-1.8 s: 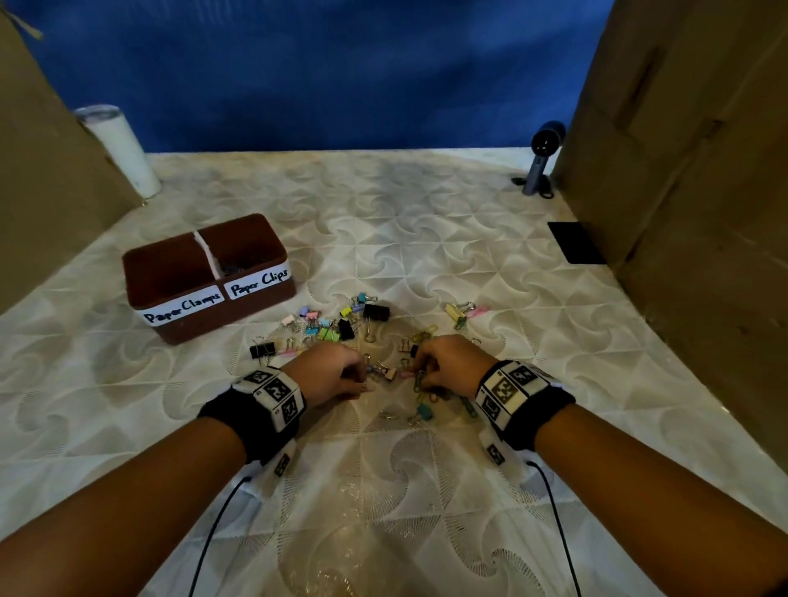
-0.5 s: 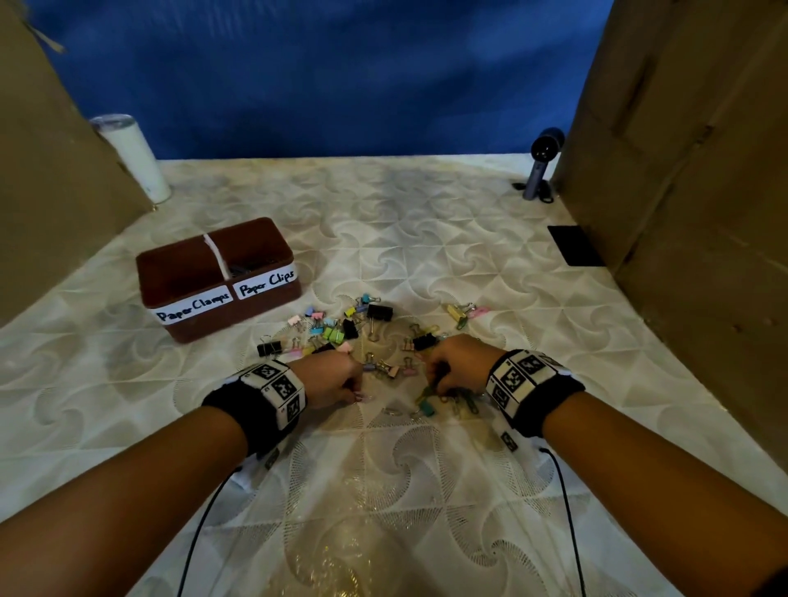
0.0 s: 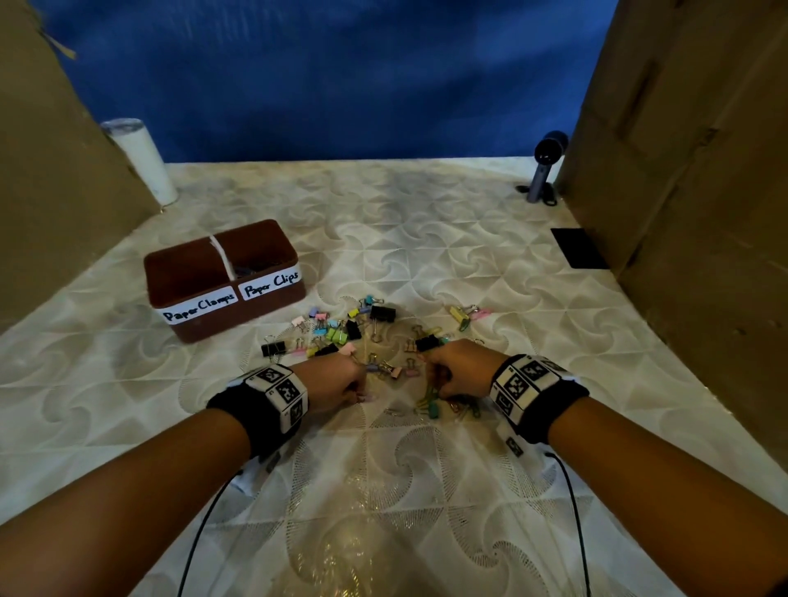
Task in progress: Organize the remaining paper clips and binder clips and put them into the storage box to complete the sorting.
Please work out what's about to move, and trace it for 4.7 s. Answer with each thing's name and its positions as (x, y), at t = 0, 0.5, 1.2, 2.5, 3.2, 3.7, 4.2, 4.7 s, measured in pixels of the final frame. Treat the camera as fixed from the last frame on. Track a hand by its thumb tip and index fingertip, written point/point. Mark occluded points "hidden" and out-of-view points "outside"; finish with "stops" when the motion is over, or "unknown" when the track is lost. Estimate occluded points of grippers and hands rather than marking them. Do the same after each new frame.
left hand: (359, 395)/(355, 395) (400, 406)/(406, 393) (384, 393)/(389, 393) (301, 324)/(303, 321) (297, 352)/(290, 346) (311, 350)/(313, 341) (331, 360)/(331, 355) (367, 346)/(369, 342)
right hand: (440, 393)/(430, 378) (437, 396)/(436, 387) (427, 361)/(425, 354) (346, 292)/(346, 282) (336, 310)/(328, 308) (362, 290)/(354, 285) (423, 343)/(419, 335) (463, 417)/(456, 409)

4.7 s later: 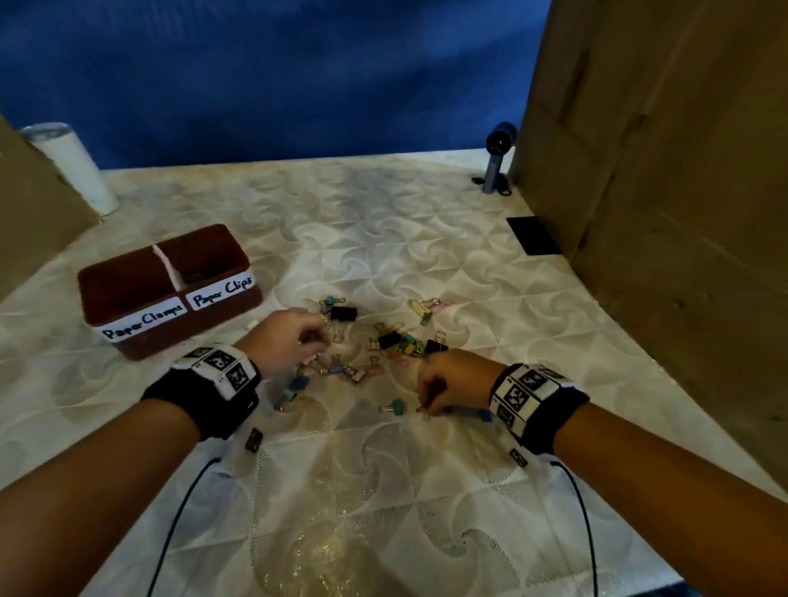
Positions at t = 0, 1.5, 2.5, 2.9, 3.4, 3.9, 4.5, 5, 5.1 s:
pink paper clip: (443, 306) (443, 306) (442, 316) (445, 314) (449, 310) (439, 317) (422, 302) (218, 226) (198, 232)
bunch of orange and yellow paper clips: hidden hidden (392, 328) (393, 330) (395, 335) (402, 337) (378, 323) (177, 235) (182, 240)
left hand: (327, 348)/(330, 344) (398, 316)/(394, 313) (395, 329)/(387, 325) (387, 328)/(390, 322) (389, 339)/(393, 329) (397, 340)/(402, 328) (377, 320)/(378, 312) (185, 245)/(171, 237) (190, 249)/(181, 243)
right hand: (428, 410)/(422, 403) (436, 403)/(422, 405) (448, 313)/(451, 312) (470, 328)/(467, 327) (451, 310)/(442, 303) (440, 316)/(433, 314) (425, 297)/(418, 295) (221, 224)/(218, 222) (201, 234)/(197, 228)

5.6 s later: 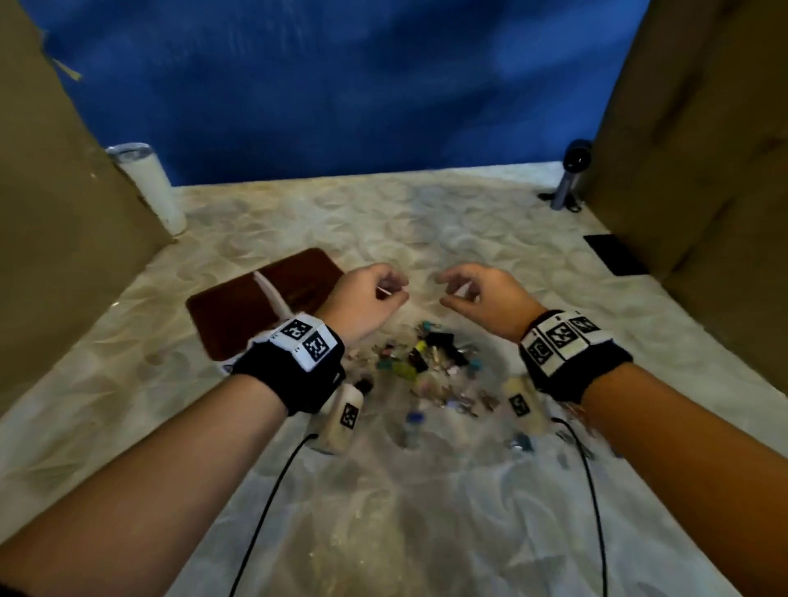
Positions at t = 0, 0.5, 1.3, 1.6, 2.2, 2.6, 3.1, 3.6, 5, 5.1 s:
black binder clip: hidden (547, 379) (560, 337) stops
yellow binder clip: (560, 394) (560, 394) (560, 394) (560, 394) (560, 390) (528, 354) (491, 314) stops
bunch of red and pink paper clips: (584, 415) (584, 415) (584, 415) (584, 415) (584, 415) (584, 415) (565, 399) (583, 375) (587, 384) (587, 385)
bunch of green paper clips: hidden hidden (546, 386) (539, 381) hidden hidden hidden (559, 396) (549, 399) (547, 399)
left hand: (409, 291)/(407, 282) (533, 390)/(534, 378) (535, 385)/(538, 369) (529, 384)/(523, 375) (567, 397)/(576, 379) (555, 383)/(559, 367) (532, 366)/(534, 359) (544, 385)/(551, 378) (541, 399)/(541, 386) (538, 401)/(536, 387)
right hand: (441, 299)/(436, 284) (567, 396)/(556, 359) (588, 391)/(577, 379) (599, 408)/(585, 398) (590, 376)/(566, 362) (581, 378)/(575, 373) (565, 406)/(565, 398) (584, 398)/(573, 385) (589, 404)/(576, 391) (589, 403)/(574, 389)

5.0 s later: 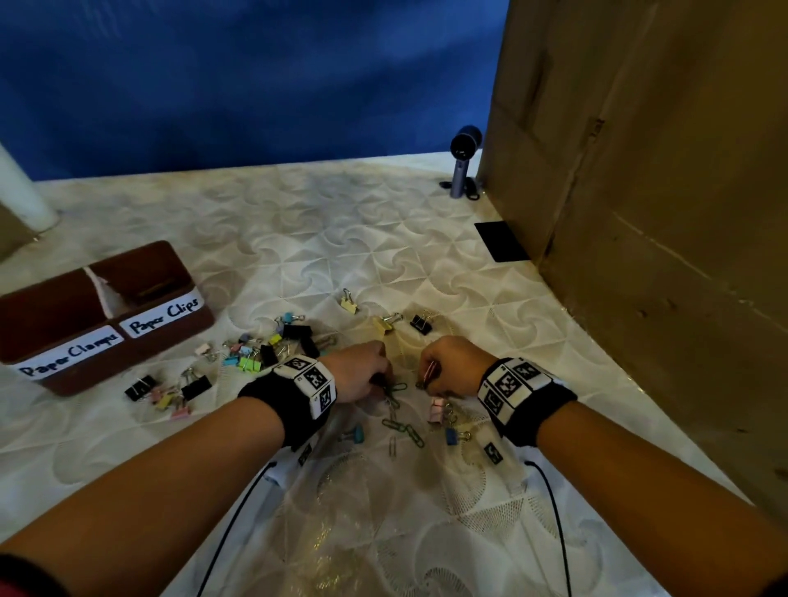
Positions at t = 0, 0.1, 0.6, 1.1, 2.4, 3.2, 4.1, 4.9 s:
bunch of red and pink paper clips: (430, 370) (429, 371) (401, 327) (135, 248) hidden hidden hidden hidden
bunch of green paper clips: (392, 388) (391, 387) (320, 353) (114, 266) hidden hidden hidden hidden
left hand: (382, 388)/(390, 375) (379, 390)/(387, 376) (319, 341)/(316, 337) (134, 267)/(127, 277) (394, 396)/(394, 386) (397, 378)/(393, 370) (398, 376)/(401, 369) (398, 400)/(406, 395)
right hand: (431, 390)/(423, 378) (431, 390)/(421, 376) (399, 340)/(397, 333) (145, 254)/(147, 249) (446, 360)/(443, 348) (446, 364)/(438, 363) (454, 378)/(450, 377) (458, 405)/(451, 397)

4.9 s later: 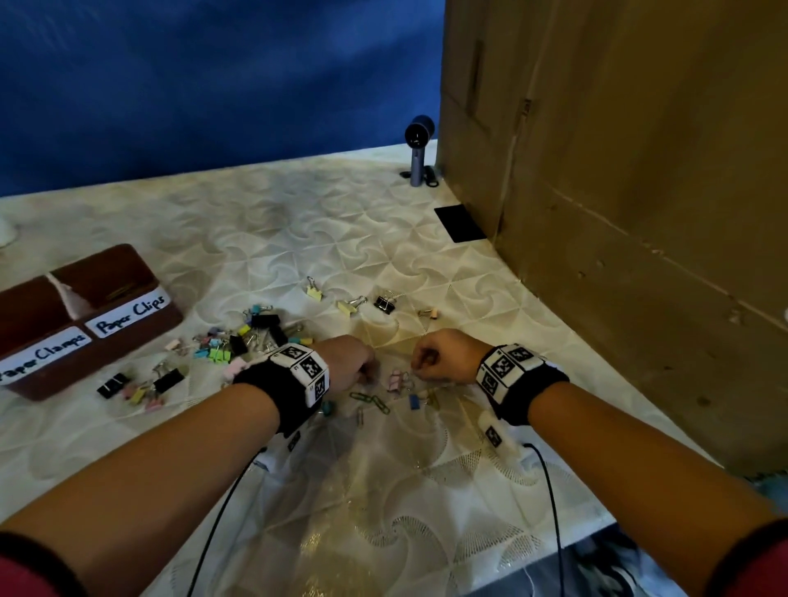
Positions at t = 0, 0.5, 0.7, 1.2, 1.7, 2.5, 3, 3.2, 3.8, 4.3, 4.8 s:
green paper clip: (380, 404) (380, 404) (380, 404) (380, 404) (387, 404) (365, 412) (362, 419) (358, 407) (348, 374) (355, 392) (362, 411)
left hand: (364, 375)/(372, 370) (355, 401)/(367, 388) (353, 401)/(365, 393) (357, 405)/(359, 395) (384, 401)/(389, 392) (365, 407)/(371, 399) (359, 419)/(365, 411) (360, 417)/(367, 406) (345, 377)/(351, 373) (357, 414)/(362, 412) (361, 418)/(372, 404)
right hand: (420, 374)/(414, 368) (437, 401)/(429, 392) (440, 401)/(434, 394) (443, 393)/(432, 388) (444, 399)/(434, 391) (417, 362)/(417, 356) (415, 368)/(414, 364) (416, 370)/(415, 369) (413, 367)/(412, 362) stops

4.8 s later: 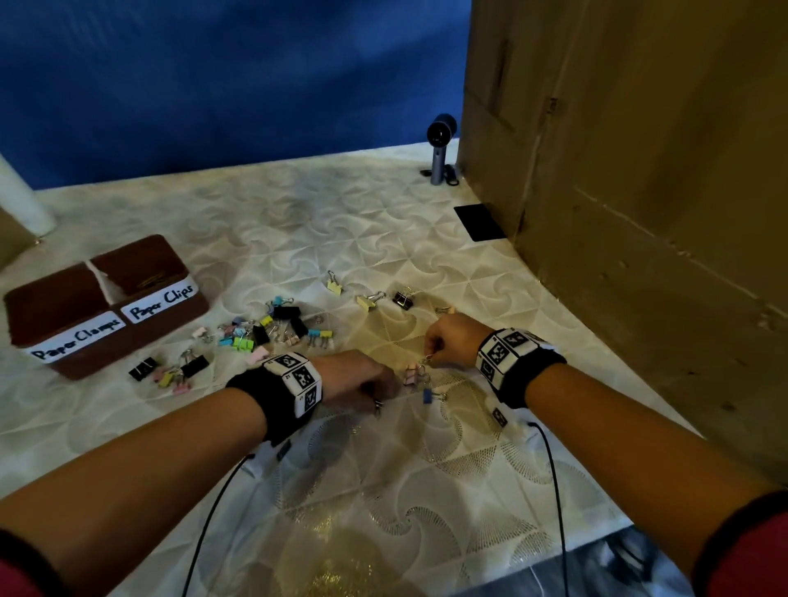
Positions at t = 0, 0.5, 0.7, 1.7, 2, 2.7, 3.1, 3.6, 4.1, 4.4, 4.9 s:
left hand: (377, 409)/(388, 396) (377, 405)/(385, 403) (378, 408)/(382, 404) (230, 375)/(229, 374) (180, 392)/(179, 391) (174, 359)/(176, 361) (211, 365)/(216, 361) (214, 372)/(217, 369) (196, 356)/(199, 358) (101, 267)/(106, 267) (123, 272)/(121, 251)
right hand: (431, 361)/(430, 357) (431, 362)/(430, 356) (431, 362)/(430, 356) (357, 393)/(365, 390) (358, 392)/(355, 390) (340, 397)/(348, 392) (352, 400)/(357, 394) (359, 405)/(348, 399) (342, 363)/(342, 358) (192, 260)/(187, 255) (146, 273)/(136, 262)

